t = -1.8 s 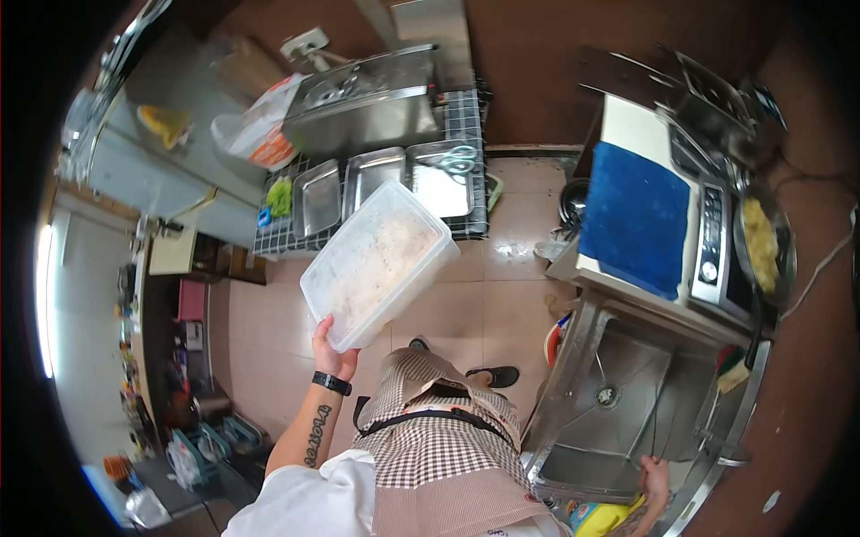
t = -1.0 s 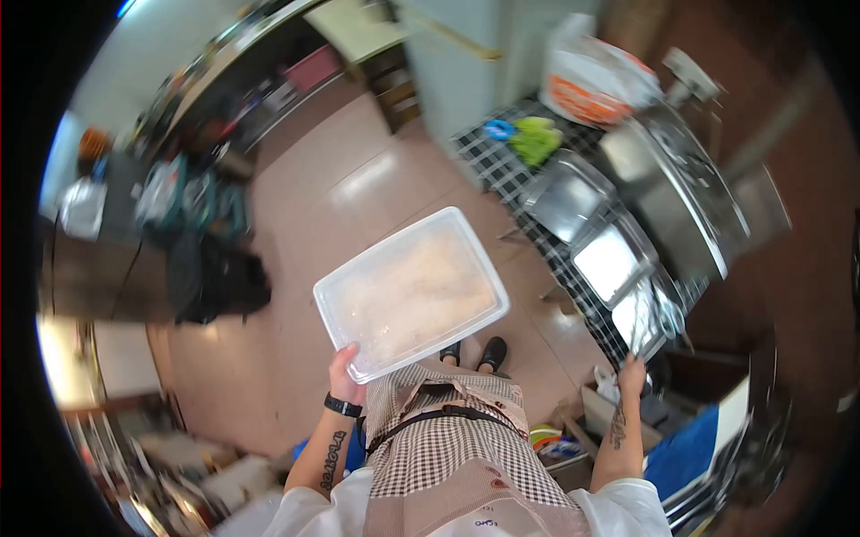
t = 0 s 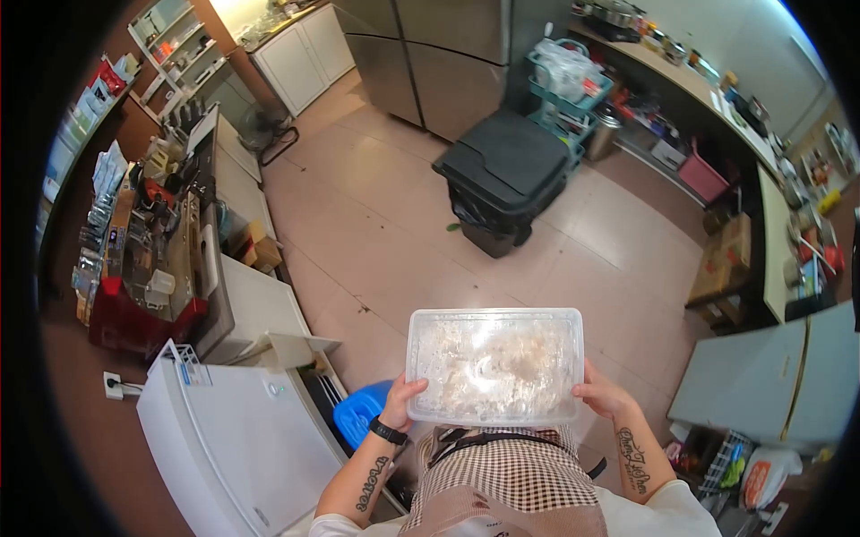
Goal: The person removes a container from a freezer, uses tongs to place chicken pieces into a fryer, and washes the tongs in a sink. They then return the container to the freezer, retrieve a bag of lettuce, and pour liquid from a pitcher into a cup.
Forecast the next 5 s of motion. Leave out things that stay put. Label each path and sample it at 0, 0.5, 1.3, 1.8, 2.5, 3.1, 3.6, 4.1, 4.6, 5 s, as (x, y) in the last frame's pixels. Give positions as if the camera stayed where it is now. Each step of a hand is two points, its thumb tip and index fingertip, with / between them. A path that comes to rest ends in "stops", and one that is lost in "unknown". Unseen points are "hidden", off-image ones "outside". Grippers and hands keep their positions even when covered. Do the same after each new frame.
translucent lidded food container: (494, 365) (405, 155) (411, 100) (397, 91) (396, 58) (393, 60) (393, 60) hidden hidden hidden
stainless steel freezer door: (386, 78) (386, 78) (380, 62) (356, 87) (326, 100) (344, 81) (381, 65) (420, 83) stops
stainless steel freezer door: (457, 97) (457, 97) (457, 97) (457, 97) (457, 97) (479, 110) (474, 193) (499, 235) stops
pink plastic bag: hidden hidden hidden hidden hidden hidden (423, 47) (460, 71) (465, 83) (465, 87)
left hand: (425, 382)/(433, 363) (337, 142)/(337, 148) (402, 54)/(408, 52) (340, 87)/(345, 87) (291, 73)/(286, 81) (318, 71)/(322, 69) (375, 64)/(384, 50) (452, 76)/(459, 73) (456, 84)/(460, 84) (469, 78)/(472, 78)
right hand: (570, 386)/(562, 353) (445, 150)/(448, 154) (410, 105)/(421, 115) (395, 96)/(406, 103) (412, 57)/(414, 59) (410, 85)/(416, 85) (368, 142)/(380, 149) (398, 161)/(404, 172) (380, 152)/(384, 158) (377, 149)/(380, 155)

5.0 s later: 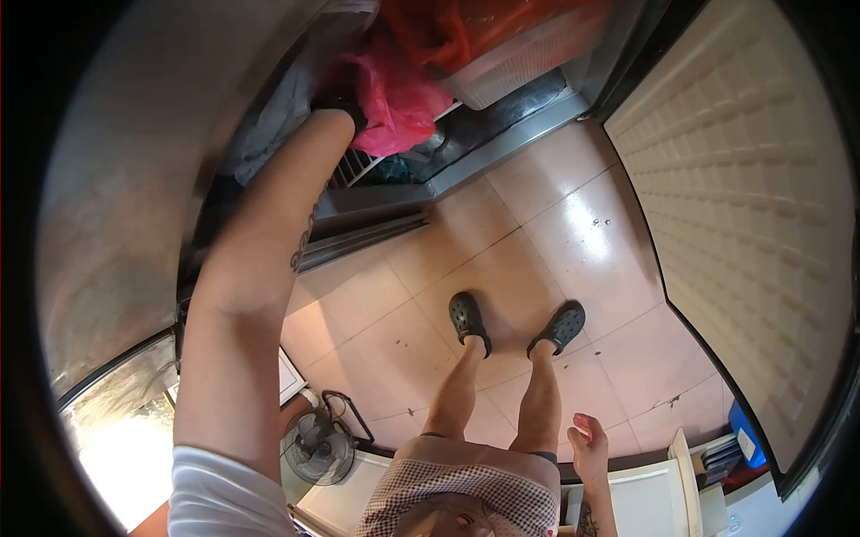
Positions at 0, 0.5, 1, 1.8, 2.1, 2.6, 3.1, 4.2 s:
pink plastic bag: (394, 101) (396, 101) (396, 103) (345, 132) (370, 101) stops
clear lidded pitcher: hidden hidden hidden (452, 109) (482, 94) (481, 111) stops
clear pitcher of amber liquid: hidden hidden hidden hidden hidden hidden (418, 153) (398, 173)
plastic-wrapped pale noodle portion: hidden hidden hidden hidden hidden (403, 292) (420, 289) (443, 256)
left hand: (371, 79)/(368, 71) (404, 86)/(401, 74) (388, 106)/(383, 81) (328, 185)/(307, 171) (344, 290)/(314, 265) (383, 298)/(399, 272) (402, 290)/(424, 266) (432, 251)/(440, 229)
right hand: (573, 431)/(578, 417) (556, 415)/(562, 403) (523, 309)/(527, 297) (487, 82)/(480, 87) (509, 69)/(508, 78) (361, 109)/(362, 103) (440, 107)/(444, 118) (247, 113)/(244, 99)

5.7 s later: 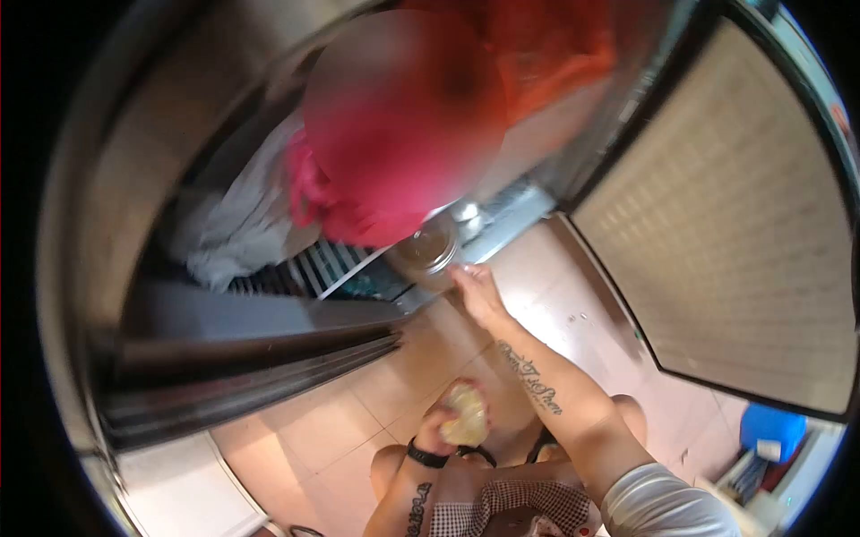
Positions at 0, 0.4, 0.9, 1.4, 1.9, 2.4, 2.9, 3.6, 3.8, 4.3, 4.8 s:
stainless steel freezer door: (719, 222) (719, 222) (726, 335) hidden hidden hidden (130, 469) stops
clear pitcher of amber liquid: (425, 255) outside hidden hidden hidden hidden hidden hidden hidden hidden hidden
round clear pitcher lid: (427, 244) outside hidden hidden hidden hidden hidden hidden hidden hidden hidden
right hand: (450, 267)/(449, 286) (701, 515)/(685, 520) unknown

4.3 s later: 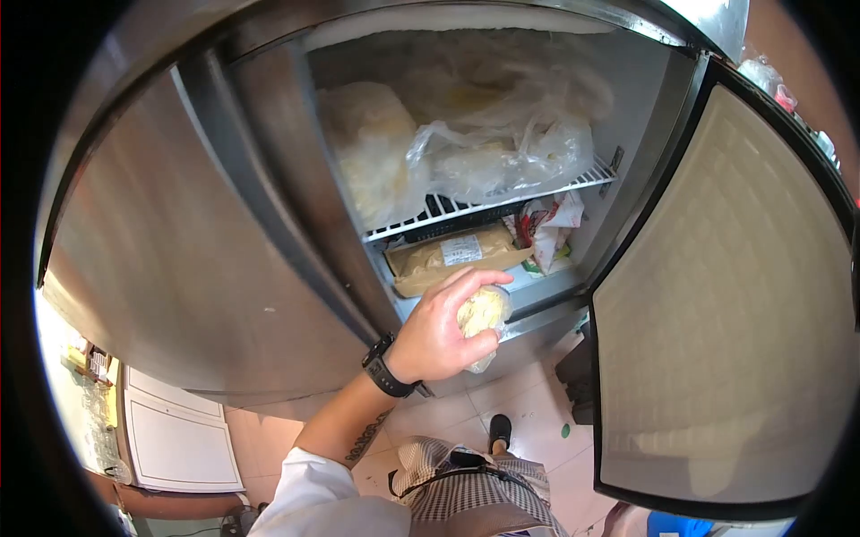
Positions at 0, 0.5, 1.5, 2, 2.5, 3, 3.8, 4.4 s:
stainless steel freezer door: (726, 309) (726, 309) (726, 309) (726, 309) (726, 309) (726, 309) (756, 412) hidden
plastic-wrapped pale noodle portion: (481, 314) (467, 362) (450, 439) (438, 463) (452, 436) (505, 528) (650, 512) (773, 411)
plastic-wrapped yellow noodle portion: hidden hidden hidden hidden (476, 100) (542, 498) (700, 489) (787, 420)
large clear plastic food bag: (504, 141) (504, 141) (492, 144) (484, 153) (493, 153) (493, 153) hidden hidden
left hand: (491, 335)/(506, 284) (480, 374)/(481, 342) (459, 448)/(451, 422) (445, 459)/(435, 444) (461, 446)/(447, 416) (511, 506)/(541, 485) (676, 498)/(673, 487) (786, 409)/(781, 413)
right hand: (580, 517)/(579, 519) (564, 170)/(558, 155) (485, 108)/(487, 102) (459, 98)/(463, 94) (491, 76)/(497, 71) outside (727, 506)/(733, 484) (793, 419)/(786, 419)

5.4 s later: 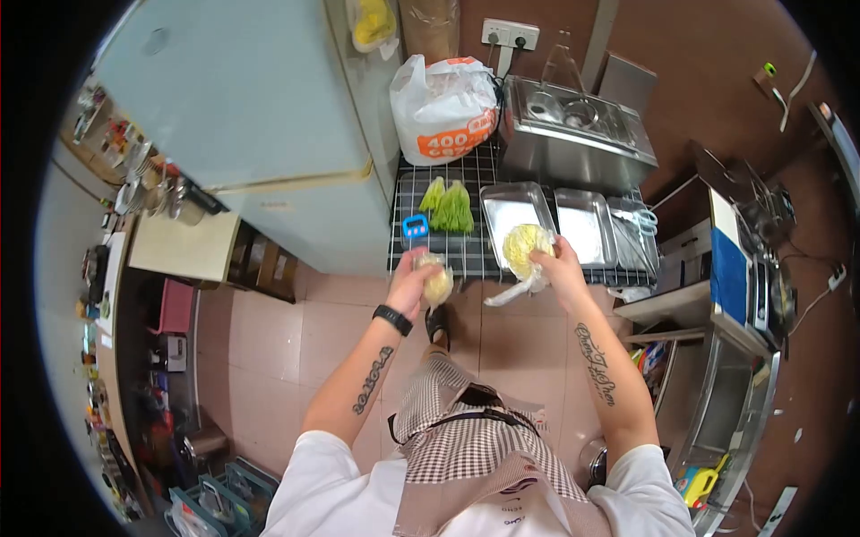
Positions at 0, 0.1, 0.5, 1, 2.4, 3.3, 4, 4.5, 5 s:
plastic-wrapped pale noodle portion: (435, 281) (436, 218) (445, 192) (454, 168) (454, 168) hidden hidden hidden hidden
plastic-wrapped yellow noodle portion: (525, 250) (507, 200) (474, 176) (478, 178) (478, 178) hidden hidden hidden hidden
left hand: (436, 267)/(428, 251) (439, 204)/(429, 194) (467, 163)/(460, 152) (498, 287)/(503, 284) (637, 514)/(621, 521) unknown
right hand: (535, 253)/(541, 238) (511, 202)/(521, 192) (478, 170)/(486, 169) (576, 265)/(560, 256) outside unknown

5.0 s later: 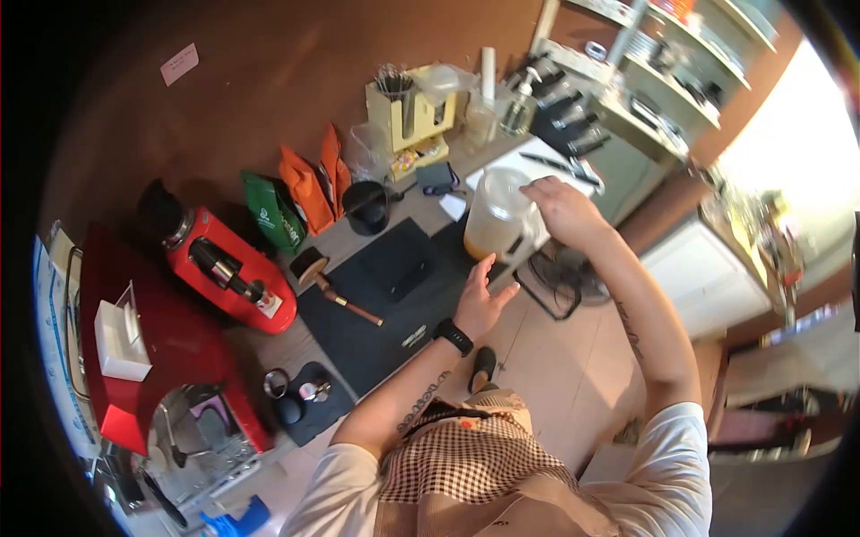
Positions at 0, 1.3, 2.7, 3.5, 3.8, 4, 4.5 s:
clear pitcher of amber liquid: (497, 217) (519, 295) (464, 209) (448, 131) stops
round clear pitcher lid: (507, 189) (596, 183) (466, 200) (430, 144) stops
small translucent plastic cup: hidden hidden hidden (448, 75) (523, 62) (537, 131) (518, 131)
left hand: (514, 285)/(494, 257) (504, 425)/(463, 437) (425, 221)/(428, 223) (419, 160)/(410, 166) (498, 100)/(492, 89) (465, 91)/(457, 85) (490, 75)/(489, 71)
right hand: (549, 214)/(530, 196) (613, 191)/(615, 175) (542, 176)/(532, 157) (460, 63)/(459, 64) (533, 55)/(534, 58) (545, 121)/(543, 123) (526, 124)/(525, 129)

